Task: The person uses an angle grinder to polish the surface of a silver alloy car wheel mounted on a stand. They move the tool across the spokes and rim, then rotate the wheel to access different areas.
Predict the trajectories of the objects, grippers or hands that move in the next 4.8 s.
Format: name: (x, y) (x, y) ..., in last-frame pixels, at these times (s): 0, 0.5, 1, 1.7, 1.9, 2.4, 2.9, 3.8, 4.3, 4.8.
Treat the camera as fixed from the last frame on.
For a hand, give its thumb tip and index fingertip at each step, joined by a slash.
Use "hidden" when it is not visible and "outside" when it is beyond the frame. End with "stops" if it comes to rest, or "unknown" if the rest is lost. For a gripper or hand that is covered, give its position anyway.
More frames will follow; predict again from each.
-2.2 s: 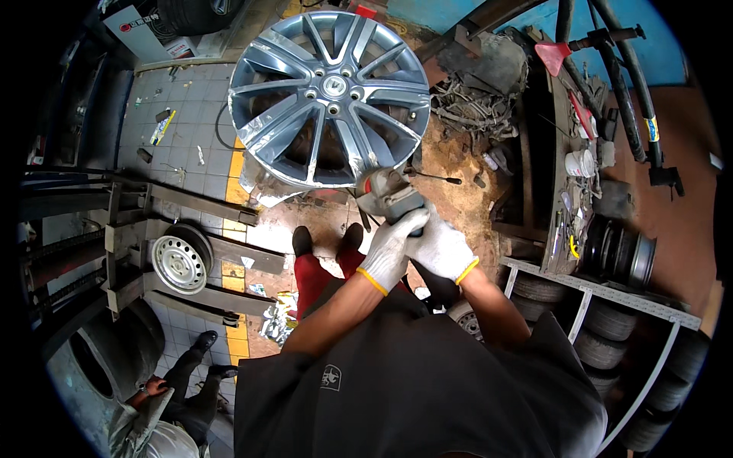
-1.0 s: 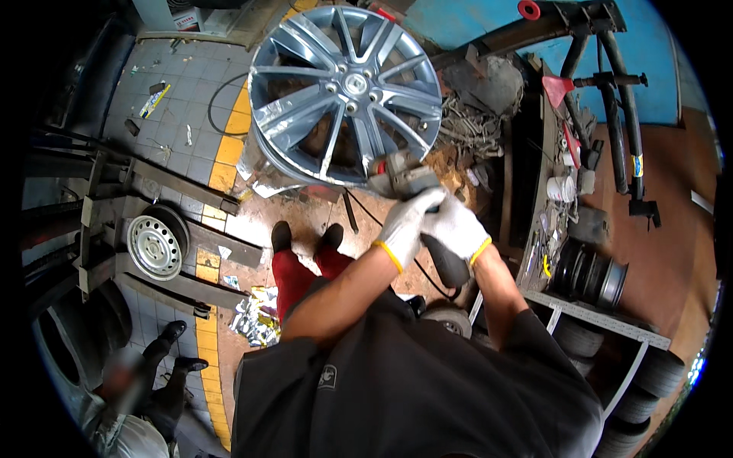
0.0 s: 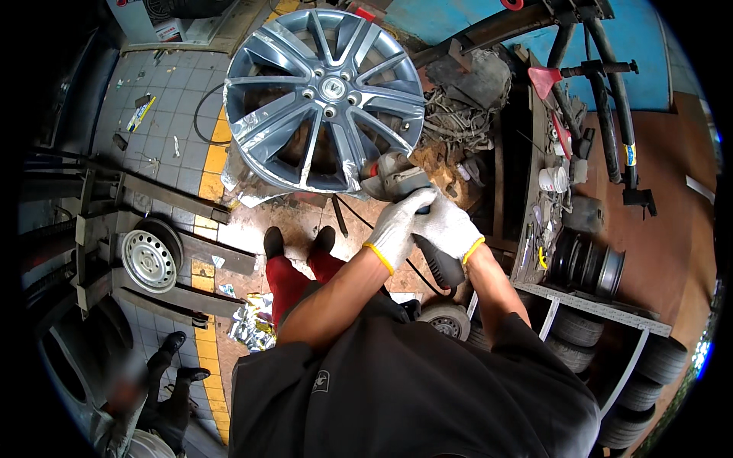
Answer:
angle grinder: (412, 189) (415, 183) (412, 181) (415, 193) (414, 192) (415, 192) (413, 214) (370, 225) (374, 217) (381, 201)
left hand: (427, 192)/(431, 190) (427, 187)/(434, 181) (424, 183)/(431, 177) (426, 192)/(435, 187) (428, 193)/(437, 188) (429, 196)/(437, 190) (427, 217)/(430, 209) (385, 232)/(390, 224) (390, 225)/(393, 215) (394, 204)/(401, 197)
right hand: (406, 222)/(422, 199) (410, 214)/(430, 180) (416, 211)/(432, 172) (418, 220)/(430, 180) (421, 223)/(432, 185) (421, 223)/(431, 182) (416, 244)/(427, 207) (373, 259)/(388, 211) (375, 251)/(395, 206) (381, 234)/(404, 189)

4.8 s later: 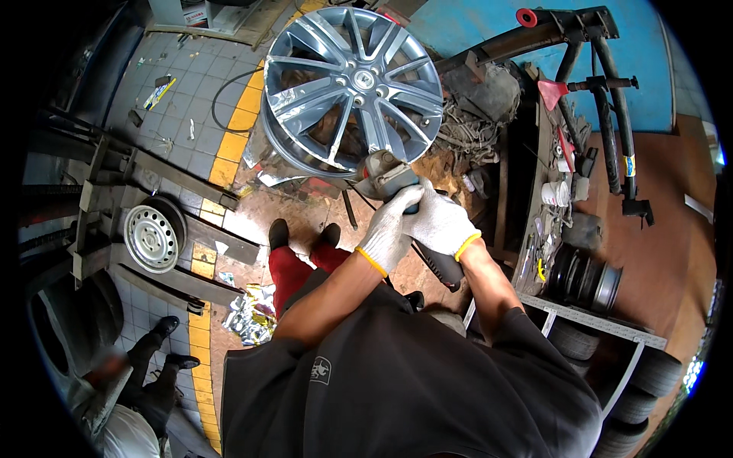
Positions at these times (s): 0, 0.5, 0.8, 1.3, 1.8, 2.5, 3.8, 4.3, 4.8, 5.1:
angle grinder: (402, 187) (401, 182) (401, 180) (399, 179) (404, 187) (383, 191) (387, 182) (384, 175) (383, 174) (384, 182)
left hand: (415, 190)/(420, 184) (413, 186)/(419, 180) (412, 182)/(418, 177) (412, 181)/(420, 177) (417, 189)/(424, 183) (395, 198)/(402, 192) (400, 187)/(405, 181) stops
right hand: (400, 218)/(422, 179) (401, 217)/(419, 177) (401, 214)/(418, 173) (403, 214)/(420, 169) (404, 217)/(422, 177) (384, 227)/(403, 178) (383, 217)/(401, 171) (382, 218)/(398, 168) (381, 215)/(395, 168) (384, 220)/(397, 174)

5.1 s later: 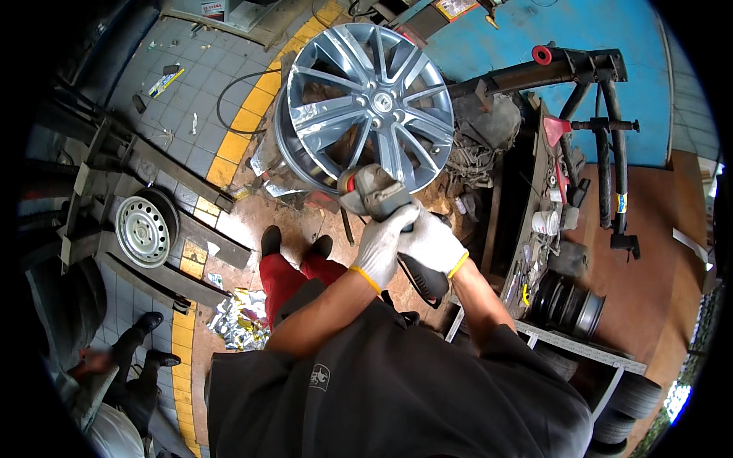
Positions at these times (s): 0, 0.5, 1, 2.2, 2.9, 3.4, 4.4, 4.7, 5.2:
angle grinder: (394, 205) (396, 207) (392, 200) (392, 203) (378, 207) (379, 193) (397, 190) stops
left hand: (411, 206)/(410, 202) (413, 211)/(409, 206) (409, 205)/(407, 200) (407, 210)/(406, 204) (392, 212)/(393, 204) (392, 200)/(395, 193) (407, 195)/(413, 191) (413, 198)/(415, 192) (414, 199)/(416, 193)
right hand: (391, 241)/(405, 198) (389, 242)/(401, 202) (386, 237)/(394, 200) (389, 243)/(402, 197) (376, 239)/(390, 192) (374, 234)/(389, 193) (393, 225)/(412, 185) stops

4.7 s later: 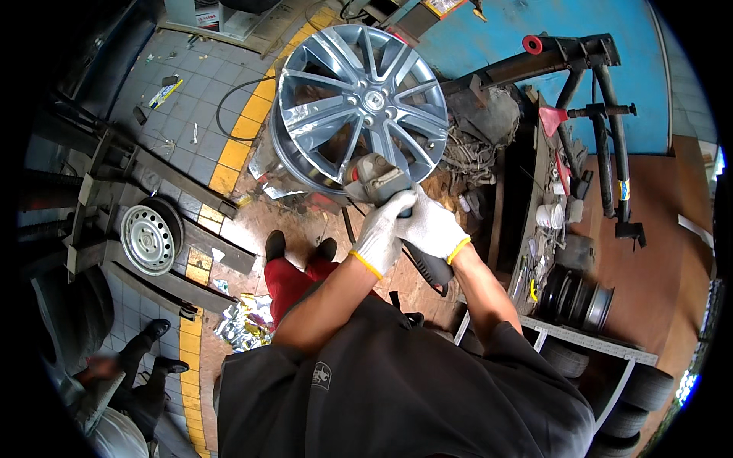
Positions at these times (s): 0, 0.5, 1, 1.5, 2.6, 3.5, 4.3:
angle grinder: (395, 190) (395, 191) (396, 189) (395, 188) (390, 194) (383, 211) (387, 219)
left hand: (409, 196)/(412, 191) (410, 197)/(412, 191) (408, 194)/(414, 190) (410, 193)/(413, 187) (406, 200)/(409, 193) (399, 218)/(401, 209) (402, 225)/(405, 218)
right hand: (392, 226)/(410, 185) (392, 227)/(411, 181) (393, 226)/(413, 181) (392, 224)/(412, 180) (389, 228)/(407, 186) (389, 245)/(406, 196) (390, 251)/(408, 204)

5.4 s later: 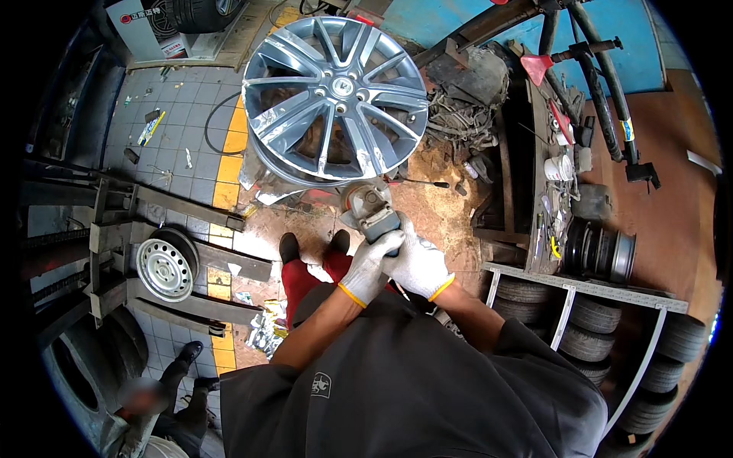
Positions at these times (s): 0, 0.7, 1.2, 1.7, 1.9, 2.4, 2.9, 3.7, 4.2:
angle grinder: (383, 227) (378, 226) (431, 220) (435, 221) (439, 222) (459, 229) (451, 225) (426, 224) (429, 222)
left hand: (396, 234)/(398, 223) (396, 235)/(395, 227) (448, 236)/(444, 225) (452, 238)/(447, 228) (454, 239)/(448, 229) (473, 248)/(465, 234) (462, 243)/(456, 230) (445, 244)/(435, 227) (435, 236)/(430, 226)
right hand: (384, 256)/(400, 212) (379, 259)/(397, 215) (421, 248)/(435, 217) (421, 243)/(431, 218) (423, 240)/(436, 223) (441, 246)/(451, 224) (436, 241)/(447, 219) (410, 245)/(421, 218) (418, 250)/(425, 215)

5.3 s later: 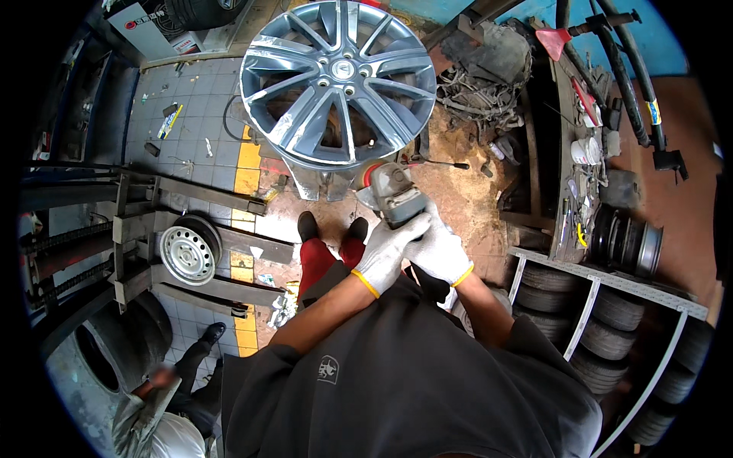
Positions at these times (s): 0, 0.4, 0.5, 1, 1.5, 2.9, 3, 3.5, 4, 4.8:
angle grinder: (405, 208) (391, 192) (392, 188) (389, 187) (399, 185) (394, 186) (394, 178) (392, 176) (384, 181) (382, 174)
left hand: (422, 218)/(422, 208) (405, 199)/(411, 194) (404, 195)/(412, 191) (404, 194)/(416, 190) (411, 191)/(417, 187) (413, 185)/(411, 182) (412, 181)/(411, 177) (410, 179)/(408, 176) (403, 185)/(402, 179) (400, 181)/(402, 179)
right hand: (402, 242)/(422, 195) (392, 224)/(410, 174) (394, 221)/(412, 170) (398, 222)/(413, 164) (397, 218)/(416, 172) (390, 215)/(404, 185) (389, 211)/(403, 181) (386, 208)/(398, 179) (380, 209)/(394, 183) (379, 212)/(398, 178)

